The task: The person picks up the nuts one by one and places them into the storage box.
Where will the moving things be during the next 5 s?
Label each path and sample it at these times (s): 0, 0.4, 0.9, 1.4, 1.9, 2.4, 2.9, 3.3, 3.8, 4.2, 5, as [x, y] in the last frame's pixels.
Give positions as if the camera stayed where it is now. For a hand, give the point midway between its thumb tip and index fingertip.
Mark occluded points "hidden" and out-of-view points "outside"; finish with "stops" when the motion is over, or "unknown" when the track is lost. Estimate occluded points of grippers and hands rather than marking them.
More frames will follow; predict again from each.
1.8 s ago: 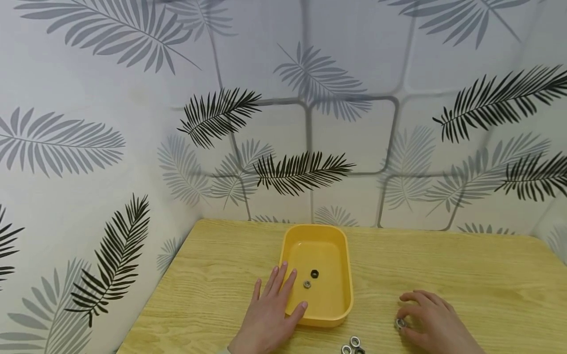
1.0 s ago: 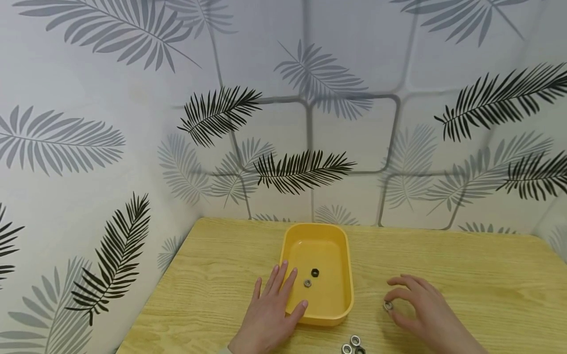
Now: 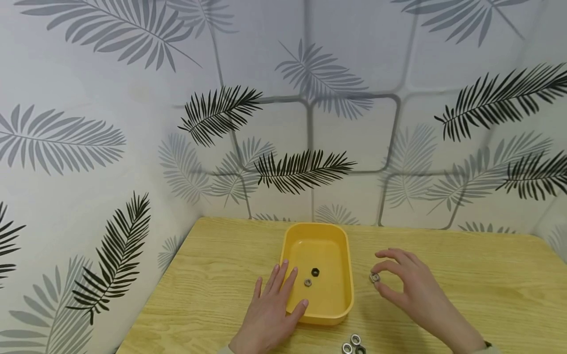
silver hex nut: [375, 278] [366, 268] [353, 260] [340, 255] [327, 252] [319, 256] [308, 279] stops
right hand: [368, 271] [360, 263] [348, 254] [336, 250] [326, 247] [318, 251] [312, 256] [314, 257] [324, 258] [335, 262] [361, 284]

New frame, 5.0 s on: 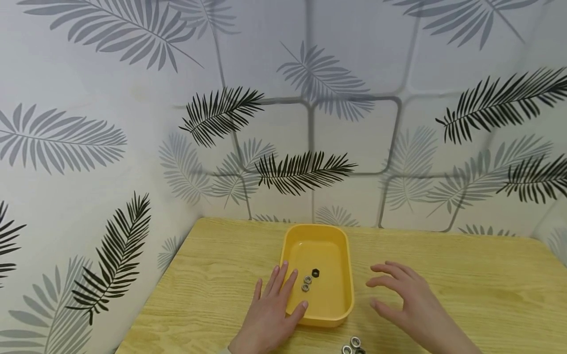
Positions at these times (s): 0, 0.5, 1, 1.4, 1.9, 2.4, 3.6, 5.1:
black hex nut: [360, 352] [360, 352] [360, 352] [360, 352] [360, 352] [360, 352] [359, 347] [374, 336]
right hand: [362, 286] [371, 300] [371, 313] [366, 322] [358, 331] [352, 337] [354, 337] [366, 325]

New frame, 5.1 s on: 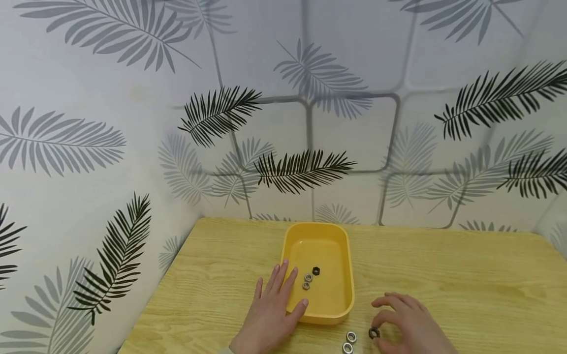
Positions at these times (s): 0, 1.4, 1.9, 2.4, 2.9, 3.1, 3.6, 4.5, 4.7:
black hex nut: [374, 333] [367, 298] [356, 280] [349, 267] [339, 258] [337, 256] [327, 257] [313, 267] [311, 271]
right hand: [366, 323] [361, 291] [352, 274] [345, 262] [336, 253] [333, 252] [325, 251] [312, 262] [311, 265]

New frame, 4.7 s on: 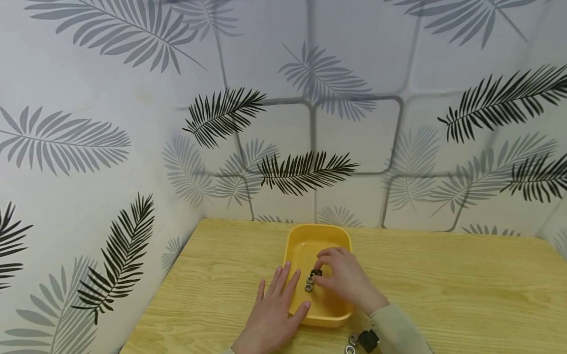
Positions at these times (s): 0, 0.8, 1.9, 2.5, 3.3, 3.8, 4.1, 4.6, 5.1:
black hex nut: [314, 272] [330, 295] stops
right hand: [314, 267] [322, 267] [347, 280] [353, 301] [354, 327] [352, 323] [350, 326] [350, 330] [348, 331]

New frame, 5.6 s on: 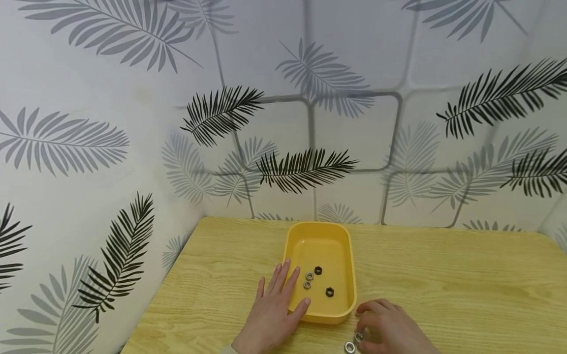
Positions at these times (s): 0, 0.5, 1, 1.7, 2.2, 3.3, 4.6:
silver hex nut: [359, 336] [360, 335] [362, 323] [364, 301] [366, 290] [361, 269] [342, 250]
right hand: [351, 330] [352, 328] [356, 315] [357, 295] [359, 284] [355, 265] [339, 246]

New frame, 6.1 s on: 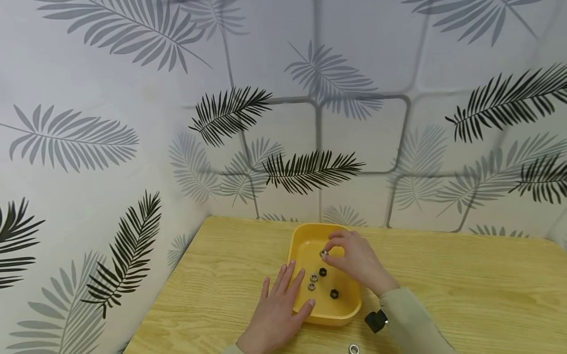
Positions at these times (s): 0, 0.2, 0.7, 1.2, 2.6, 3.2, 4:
silver hex nut: [323, 254] [323, 256] [319, 272] hidden hidden [343, 268] [343, 268]
right hand: [322, 249] [321, 252] [319, 258] [320, 257] [337, 268] [341, 290] [347, 330]

